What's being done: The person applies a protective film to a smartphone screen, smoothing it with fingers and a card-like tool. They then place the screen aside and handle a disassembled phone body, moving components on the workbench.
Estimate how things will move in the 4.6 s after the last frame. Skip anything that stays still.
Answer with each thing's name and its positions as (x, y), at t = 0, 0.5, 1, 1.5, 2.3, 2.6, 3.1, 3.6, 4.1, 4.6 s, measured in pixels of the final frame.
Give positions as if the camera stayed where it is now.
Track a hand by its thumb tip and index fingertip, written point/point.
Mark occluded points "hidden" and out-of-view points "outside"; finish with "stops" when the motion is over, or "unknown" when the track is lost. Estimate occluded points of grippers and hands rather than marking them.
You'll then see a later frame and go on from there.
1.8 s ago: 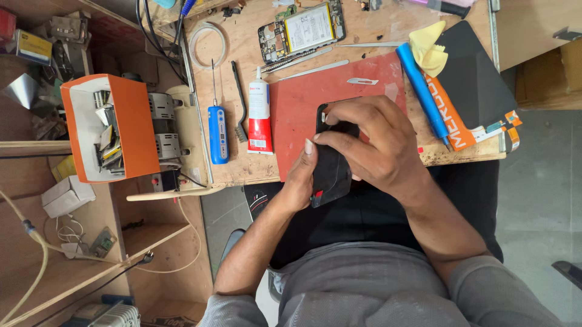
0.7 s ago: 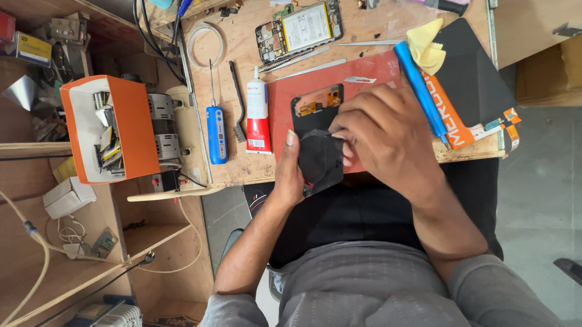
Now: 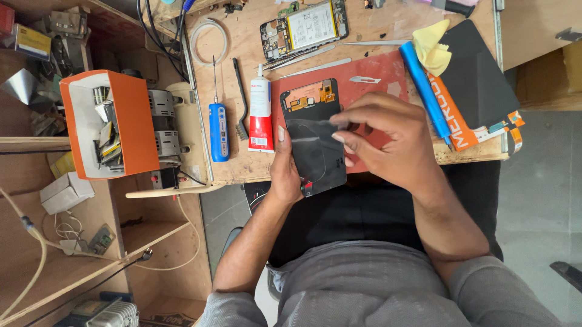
black phone screen panel with orange flex circuit: (314, 137) (308, 134) (300, 129) (302, 131) (304, 131) (292, 126) (297, 128) (310, 133) (317, 140) (314, 136)
clear protective film: (316, 151) (315, 159) (312, 170) (314, 168) (315, 170) (315, 179) (311, 177) (322, 172) (325, 159) (322, 172)
left hand: (281, 132)/(320, 124) (275, 124)/(314, 113) (262, 121)/(315, 103) (267, 125)/(307, 111) (275, 136)/(305, 117) (255, 134)/(301, 100) (262, 131)/(309, 103) (280, 134)/(306, 118) (288, 137)/(321, 125) (283, 133)/(314, 120)
right hand: (335, 134)/(336, 116) (333, 162)/(336, 153) (337, 199)/(337, 189) (334, 170)/(341, 159) (323, 173)/(328, 163) (323, 192)/(330, 181) (326, 185)/(327, 173) (330, 164)/(333, 151) (335, 143)/(331, 130) (338, 168)/(340, 163)

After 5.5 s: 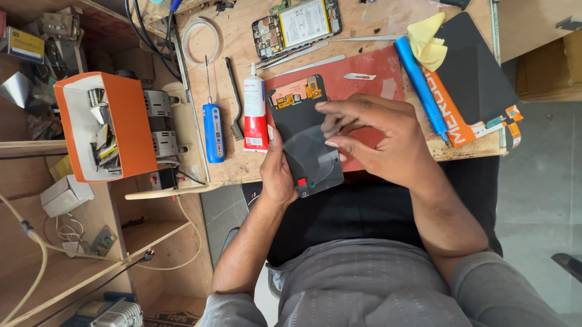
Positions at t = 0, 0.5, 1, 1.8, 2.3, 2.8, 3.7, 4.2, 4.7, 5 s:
black phone screen panel with orange flex circuit: (306, 135) (307, 136) (306, 137) (307, 137) (308, 139) (318, 146) (317, 142) (319, 142) (323, 146) (323, 146)
clear protective film: (313, 158) (316, 159) (312, 157) (311, 157) (313, 155) (320, 166) (320, 159) (320, 166) stops
left hand: (272, 130)/(302, 116) (271, 128)/(303, 114) (271, 130)/(300, 118) (268, 131)/(292, 115) (269, 132)/(306, 117) (288, 134)/(328, 130) (304, 133)/(336, 134) (281, 125)/(331, 131) (284, 131)/(337, 139) (291, 132)/(341, 143)
right hand: (330, 139)/(320, 104) (330, 138)/(327, 105) (325, 141)/(322, 103) (326, 138)/(323, 107) (326, 137)/(321, 107) (313, 154)/(317, 136) (330, 125)/(331, 110) (334, 129)/(327, 128) (326, 133)/(317, 129) (331, 134)/(318, 129)

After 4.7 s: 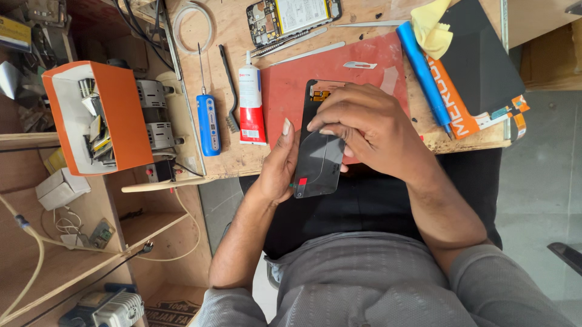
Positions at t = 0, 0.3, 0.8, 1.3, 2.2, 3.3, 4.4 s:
left hand: (282, 124)/(336, 131) (288, 125)/(340, 136) (293, 125)/(342, 134) (289, 125)/(341, 136) (289, 124)/(341, 136) (294, 129)/(339, 138) (304, 132)/(343, 144)
right hand: (325, 126)/(315, 122) (330, 127)/(316, 122) (325, 126)/(319, 120) (324, 126)/(318, 120) (323, 127)/(317, 121) (320, 120)/(322, 97) (337, 114)/(321, 107)

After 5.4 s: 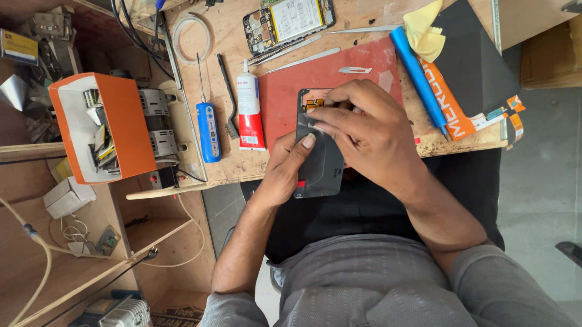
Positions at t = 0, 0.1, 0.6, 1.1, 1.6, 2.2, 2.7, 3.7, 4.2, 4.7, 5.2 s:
black phone screen panel with orange flex circuit: (320, 144) (319, 143) (315, 141) (312, 141) (309, 145) (321, 149) (320, 148) (318, 146) (298, 126) stops
clear protective film: (319, 154) (318, 153) (314, 151) (312, 151) (310, 157) (323, 159) (323, 158) (320, 155) (302, 136) stops
left hand: (310, 139)/(328, 139) (308, 138)/(325, 138) (303, 132)/(327, 133) (298, 128)/(297, 128) (295, 129)/(288, 146) (293, 131)/(303, 145) (294, 130)/(303, 141) (293, 128)/(297, 135) (270, 121)/(273, 126) (276, 121)/(277, 127) (278, 121)/(278, 127)
right hand: (321, 126)/(312, 111) (324, 126)/(319, 110) (330, 108)/(338, 78) (311, 131)/(310, 91) (298, 146)/(300, 95) (307, 131)/(308, 100) (327, 126)/(307, 92) (330, 135)/(312, 76) (314, 121)/(308, 90) (322, 109)/(319, 87) (312, 133)/(322, 102)

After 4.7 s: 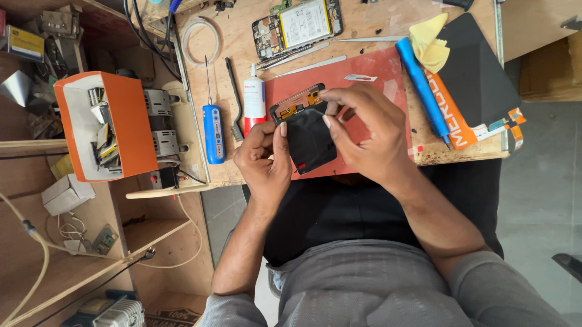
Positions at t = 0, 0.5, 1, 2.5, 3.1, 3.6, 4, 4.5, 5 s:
black phone screen panel with orange flex circuit: (305, 130) (304, 130) (302, 126) (302, 131) (294, 123) (281, 114) (294, 120) (305, 127) (289, 121)
clear protective film: (309, 140) (308, 139) (307, 136) (307, 140) (300, 133) (289, 120) (302, 125) (312, 135) (296, 129)
left hand: (282, 126)/(283, 132) (283, 126)/(284, 132) (274, 124)/(277, 129) (271, 122)/(275, 129) (291, 130)/(280, 120) (282, 125)/(269, 118) (294, 131)/(281, 119) (309, 140)/(298, 127) (287, 130)/(274, 133)
right hand: (328, 115)/(327, 94) (318, 139)/(329, 109) (322, 126)/(326, 98) (313, 138)/(313, 117) (312, 129)/(308, 114) (310, 123)/(305, 94) (307, 127)/(320, 94) (317, 125)/(326, 116) (314, 129)/(318, 126)

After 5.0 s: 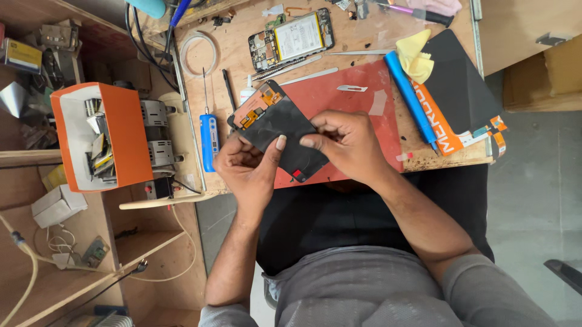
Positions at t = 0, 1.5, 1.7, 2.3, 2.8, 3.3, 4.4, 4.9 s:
black phone screen panel with orange flex circuit: (280, 132) (273, 129) (274, 129) (270, 129) (262, 135) (265, 143) (281, 153) (310, 111)
clear protective film: (287, 139) (282, 135) (283, 135) (279, 135) (273, 140) (273, 150) (284, 163) (307, 123)
left hand: (278, 140)/(266, 143) (271, 138)/(261, 137) (268, 137)/(259, 134) (266, 139)/(255, 135) (268, 136)/(254, 133) (245, 134)/(252, 143) (271, 135)/(265, 148) (265, 132)/(283, 135)
right hand: (304, 139)/(308, 136) (301, 135)/(303, 121) (310, 127)/(304, 117) (309, 128)/(299, 113) (297, 154)/(313, 151) (293, 162)/(302, 153) (296, 160)/(304, 153) (320, 117)/(320, 109)

